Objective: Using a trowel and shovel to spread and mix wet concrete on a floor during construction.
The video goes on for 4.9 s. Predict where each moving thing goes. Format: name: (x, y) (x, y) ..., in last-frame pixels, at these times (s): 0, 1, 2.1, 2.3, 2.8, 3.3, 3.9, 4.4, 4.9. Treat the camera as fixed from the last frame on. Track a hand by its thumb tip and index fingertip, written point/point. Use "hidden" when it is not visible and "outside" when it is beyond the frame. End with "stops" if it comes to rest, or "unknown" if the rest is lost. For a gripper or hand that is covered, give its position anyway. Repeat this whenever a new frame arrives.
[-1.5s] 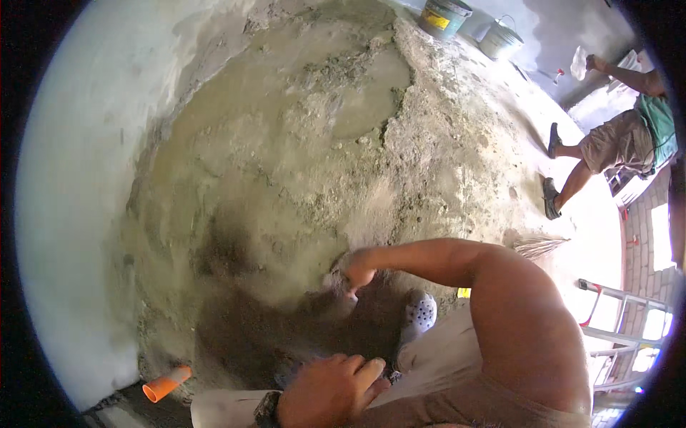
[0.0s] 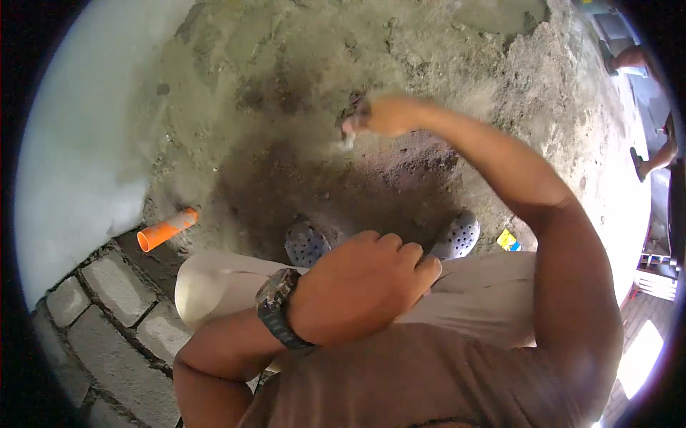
pointed metal masonry trowel: (347, 141) (469, 174) (424, 204) (424, 164) (422, 73) (385, 183) (371, 101) (402, 35) (405, 33)
left hand: (421, 294)/(418, 272) (422, 293)/(426, 269) (423, 289)/(425, 259) (423, 293)/(427, 262) (413, 283)/(415, 249) (411, 284)/(415, 252) (408, 279)/(409, 250) (403, 281)/(402, 249) (406, 275)/(406, 241)
right hand: (346, 127)/(368, 122) (487, 163)/(489, 158) (430, 184)/(443, 176) (431, 161)/(441, 157) (428, 53)/(445, 60) (391, 159)/(403, 155) (372, 83)/(398, 83) (431, 19)/(451, 40) (423, 18)/(446, 29)

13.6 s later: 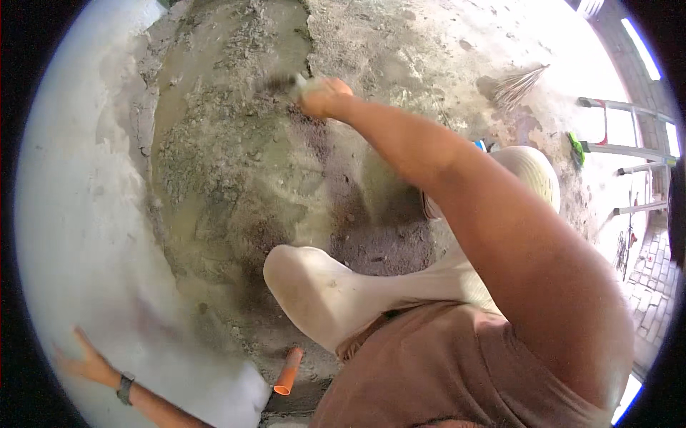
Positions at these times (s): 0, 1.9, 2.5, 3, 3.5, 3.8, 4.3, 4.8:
pointed metal masonry trowel: (289, 85) (398, 57) (334, 60) (367, 97) (327, 46) (401, 27) (323, 34) (339, 53)
left hand: (69, 327)/(52, 338) (290, 126)/(266, 110) (285, 137)/(263, 122) (289, 127)/(266, 111) (290, 120)/(269, 103) (285, 152)/(265, 139) (287, 142)/(265, 127) (289, 154)/(265, 136)
right hand: (305, 95)/(310, 92) (392, 64)/(389, 60) (338, 66)/(350, 65) (362, 103)/(364, 105) (338, 60)/(344, 66) (397, 34)/(402, 36) (339, 42)/(340, 37) (341, 69)/(345, 67)

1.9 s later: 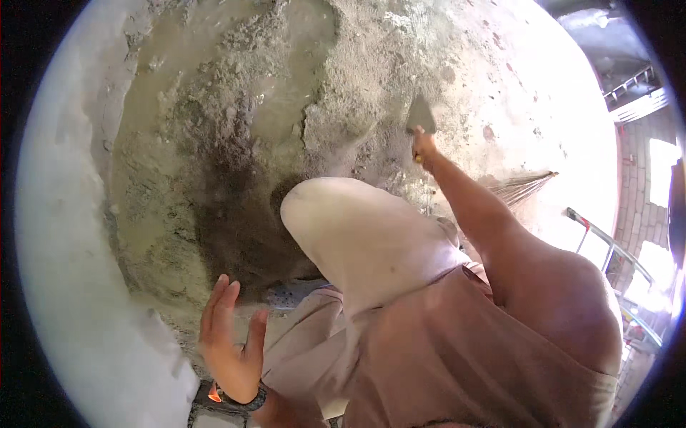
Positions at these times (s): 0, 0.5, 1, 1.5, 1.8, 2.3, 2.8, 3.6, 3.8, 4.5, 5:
pointed metal masonry trowel: (419, 120) (344, 118) (364, 157) (344, 93) (441, 83) (347, 68) (355, 96) (334, 77) (397, 86) (318, 117) (413, 207)
left hand: (259, 306)/(234, 278) (252, 300)/(230, 274) (258, 306)/(233, 277) (259, 286)/(238, 255) (250, 302)/(231, 277) (253, 306)/(231, 278) (255, 318)/(231, 289) (265, 292)/(242, 261) (262, 299)/(240, 267) (265, 306)/(242, 275) (259, 307)/(238, 278)
right hand: (409, 126)/(408, 118) (345, 132)/(360, 128) (356, 163)/(357, 164) (348, 122)/(353, 125) (432, 89)/(437, 92) (361, 89)/(365, 79) (349, 118)/(355, 115) (339, 101)/(345, 94) (382, 116)/(389, 110) (337, 149)/(343, 132) (426, 199)/(426, 189)

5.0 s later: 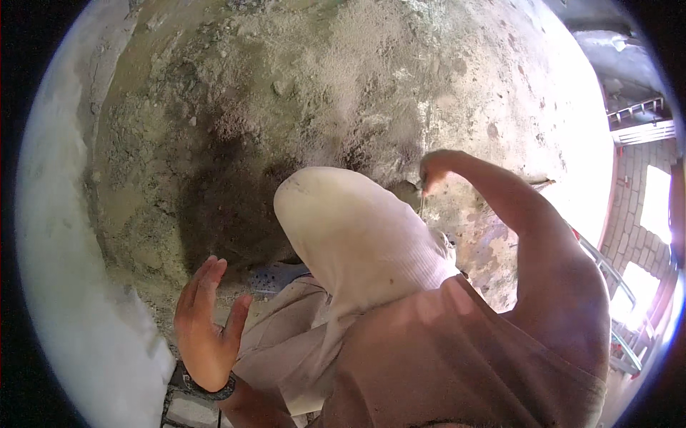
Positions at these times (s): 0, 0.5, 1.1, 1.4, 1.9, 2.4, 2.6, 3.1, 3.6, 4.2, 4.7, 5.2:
pointed metal masonry trowel: (409, 196) (343, 110) outside (209, 94) (225, 24) (133, 242) outside (486, 427) outside (545, 400) (625, 278) (642, 207)
left hand: (241, 296)/(219, 261) (258, 304)/(231, 267) (259, 309)/(229, 270) (255, 298)/(232, 257) (287, 293)/(270, 254) outside outside outside outside outside outside/(146, 417) unknown
right hand: (424, 189)/(425, 179) (355, 92)/(360, 74) outside (242, 77)/(255, 111) (256, 49)/(269, 106) (207, 370)/(291, 235) outside outside/(509, 421) outside (560, 406)/(551, 388) (545, 340)/(543, 346) (644, 230)/(634, 242)

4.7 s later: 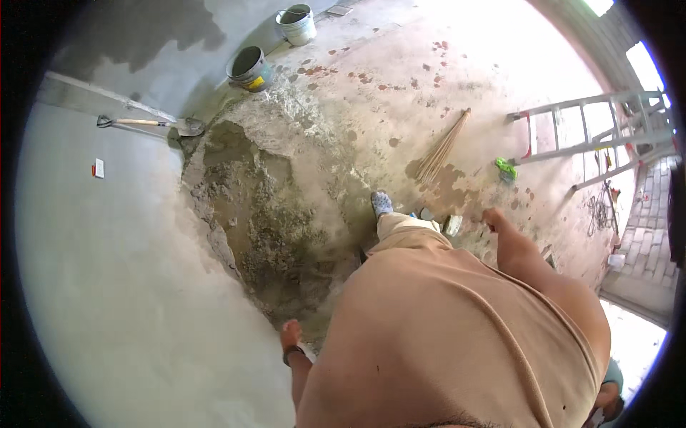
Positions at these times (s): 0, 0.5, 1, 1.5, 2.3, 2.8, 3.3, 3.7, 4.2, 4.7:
pointed metal masonry trowel: (401, 176) (418, 117) (450, 105) (347, 20) outside hidden hidden hidden hidden hidden
left hand: (294, 316)/(295, 315) (271, 187)/(268, 192) (256, 125)/(257, 133) (239, 78)/(239, 83) (237, 44)/(236, 53) (344, 49)/(351, 58) (406, 28)/(411, 34) (398, 12)/(403, 18) (369, 4)/(373, 13) (338, 25)/(342, 32)
right hand: (481, 212)/(483, 216) (432, 120)/(435, 132) (453, 96)/(456, 99) (353, 13)/(358, 19) outside (263, 3)/(266, 3) (289, 9)/(290, 10) outside outside outside

